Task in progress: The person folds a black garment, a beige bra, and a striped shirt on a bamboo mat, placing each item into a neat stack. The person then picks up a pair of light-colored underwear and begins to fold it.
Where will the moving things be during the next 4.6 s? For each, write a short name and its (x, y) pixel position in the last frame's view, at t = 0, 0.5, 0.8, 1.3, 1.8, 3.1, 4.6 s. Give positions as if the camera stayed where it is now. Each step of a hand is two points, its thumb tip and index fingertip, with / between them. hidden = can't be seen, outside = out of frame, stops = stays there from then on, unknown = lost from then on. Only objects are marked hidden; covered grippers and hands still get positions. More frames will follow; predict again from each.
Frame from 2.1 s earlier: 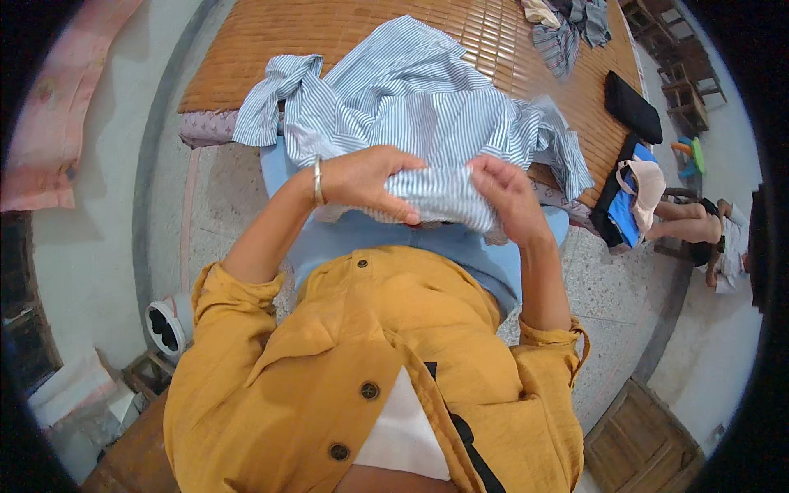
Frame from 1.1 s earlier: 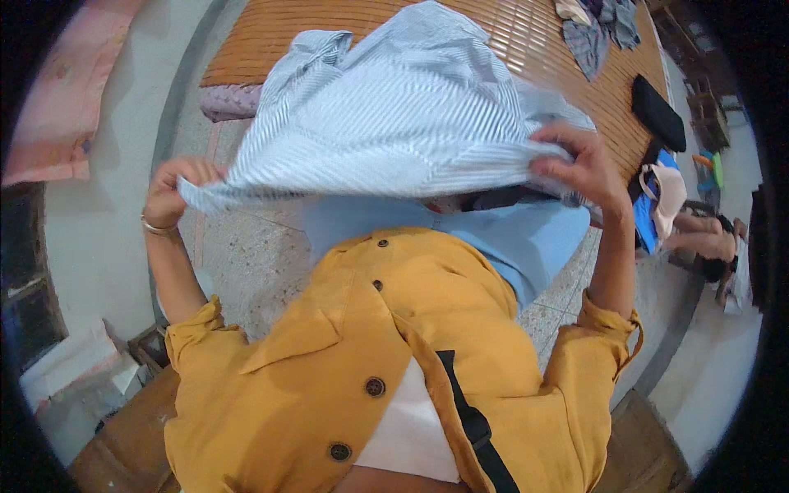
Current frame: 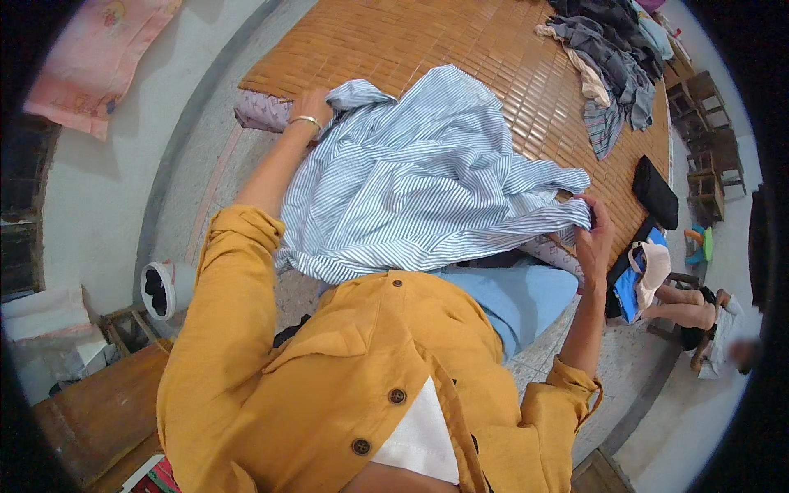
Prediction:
blue and white striped shirt: (419, 182) (429, 192) (436, 197) (452, 167) (607, 40) (433, 142) (461, 151)
left hand: (327, 104)/(326, 97) (531, 173)/(562, 144) (314, 206)/(302, 164) (298, 94)/(315, 90) outside (271, 168)/(298, 148) (530, 232)/(542, 215)
right hand: (577, 215)/(577, 198) (556, 160)/(552, 138) (575, 203)/(572, 184) (594, 173)/(593, 154) (728, 204)/(744, 199) (481, 190)/(488, 176) (548, 231)/(556, 215)

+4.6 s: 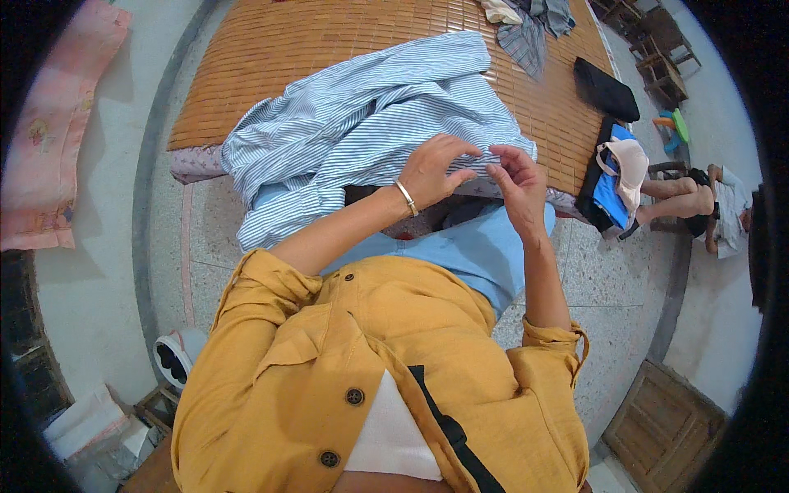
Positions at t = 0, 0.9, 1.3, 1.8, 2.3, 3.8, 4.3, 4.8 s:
blue and white striped shirt: (370, 126) (389, 135) (384, 145) (386, 160) (393, 142) (391, 151) (385, 147) (378, 157)
left hand: (471, 175)/(476, 154) (364, 80)/(362, 76) (347, 151)/(351, 123) (424, 116)/(426, 113) (376, 83)/(365, 66) (368, 126)/(366, 105) (352, 88)/(348, 87) (434, 110)/(436, 97)
right hand: (490, 167)/(493, 148) (491, 181)/(490, 173) (477, 178)/(476, 171) (483, 186)/(481, 178) (477, 188)/(476, 182) (512, 210)/(510, 202) (513, 203)/(511, 196) (488, 174)/(486, 167)

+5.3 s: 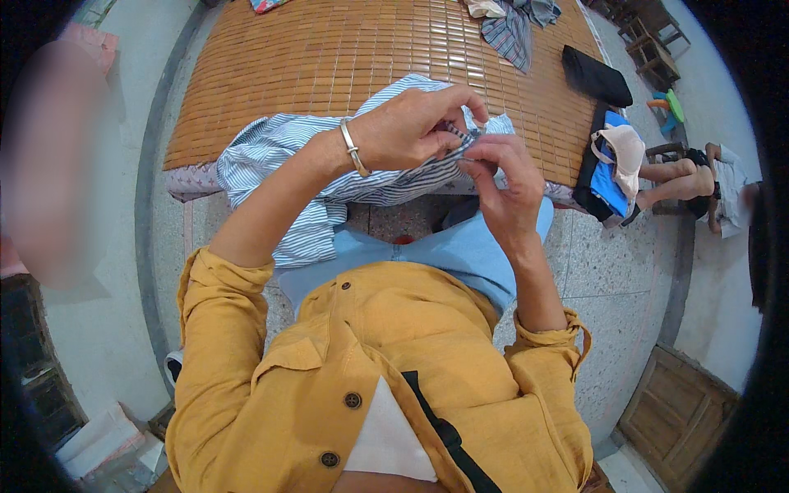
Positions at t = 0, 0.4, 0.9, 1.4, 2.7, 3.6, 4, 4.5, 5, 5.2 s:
blue and white striped shirt: (370, 182) (341, 130) (347, 140) (352, 155) (359, 157) (353, 164) (351, 156) (358, 156) (358, 156) (362, 161)
left hand: (451, 142)/(478, 120) (454, 150)/(492, 118) (462, 156)/(485, 118) (469, 171)/(474, 150) (338, 109)/(332, 97) (339, 113)/(335, 102) (281, 89)/(276, 80) (292, 82)/(285, 73) (293, 82)/(288, 72) (325, 99)/(323, 87)
right hand: (466, 161)/(472, 154) (469, 165)/(474, 156) (475, 159)/(483, 148) (482, 161)/(494, 145) (442, 236)/(446, 219) (434, 206)/(422, 188) (484, 190)/(477, 182) (499, 201)/(505, 196) (509, 198)/(514, 188) (508, 191)/(506, 182)

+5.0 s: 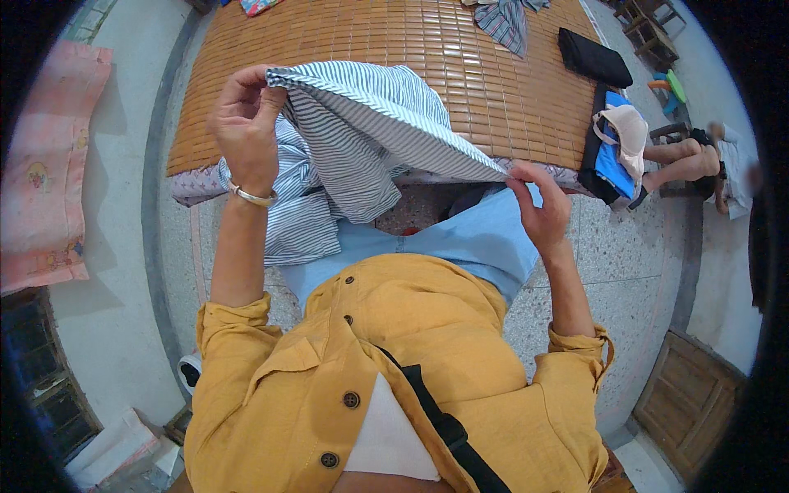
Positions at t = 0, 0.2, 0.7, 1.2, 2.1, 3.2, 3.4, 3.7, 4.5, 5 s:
blue and white striped shirt: (351, 148) (357, 153) (319, 154) (309, 157) (347, 151) (361, 151) (355, 152) (359, 158) (340, 152) (357, 148)
left hand: (282, 80)/(275, 71) (314, 94)/(311, 82) (412, 168)/(427, 159) (407, 137)/(418, 126) (460, 141)/(468, 131) (316, 215)/(308, 186) (297, 230)/(282, 201) (288, 247)/(278, 226) (254, 286)/(259, 255) (303, 187)/(294, 176)
right hand: (511, 183)/(515, 172) (509, 176)/(507, 167) (450, 186)/(455, 153) (523, 167)/(512, 148) (499, 185)/(505, 171) (571, 76)/(570, 72) (578, 56)/(574, 53) (570, 51)/(566, 50) (548, 115)/(544, 112) (554, 118)/(550, 116)

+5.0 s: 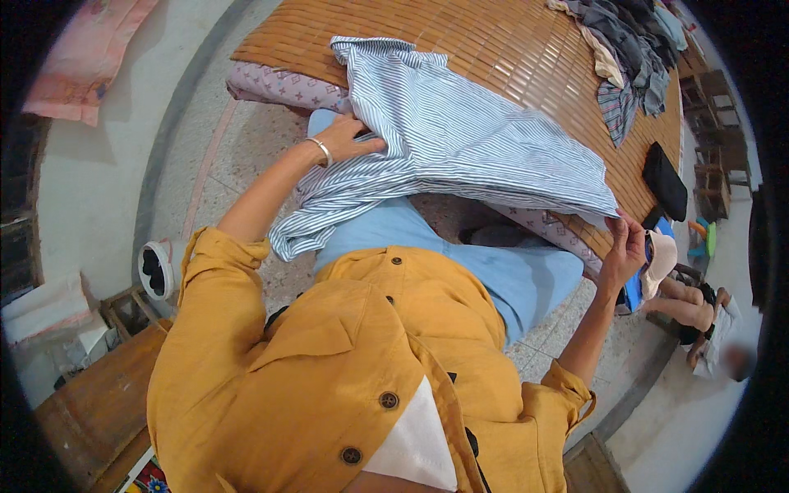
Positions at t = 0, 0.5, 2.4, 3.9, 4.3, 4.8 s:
blue and white striped shirt: (456, 142) (455, 145) (546, 140) (512, 113) outside (490, 91)
left hand: (381, 144)/(373, 128) (345, 125)/(350, 112) (389, 70)/(386, 51) (281, 61)/(270, 52) unknown

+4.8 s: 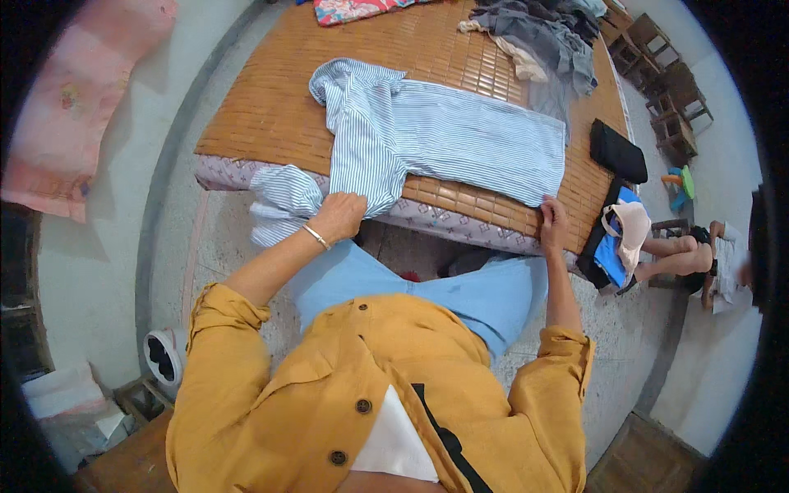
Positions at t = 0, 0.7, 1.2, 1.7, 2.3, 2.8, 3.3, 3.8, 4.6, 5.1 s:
blue and white striped shirt: (419, 133) (430, 144) (415, 147) (415, 150) stops
left hand: (352, 214)/(357, 202) (355, 248)/(345, 221) (351, 166)/(330, 158) (336, 274)/(337, 231) (344, 108)/(336, 117) (326, 95)/(330, 91) (314, 90)/(318, 80) (283, 103)/(292, 96) (317, 93)/(323, 83) (321, 86)/(321, 80)
right hand: (545, 203)/(544, 202) (544, 221)/(546, 218) (517, 191)/(529, 174) (502, 191)/(516, 173) stops

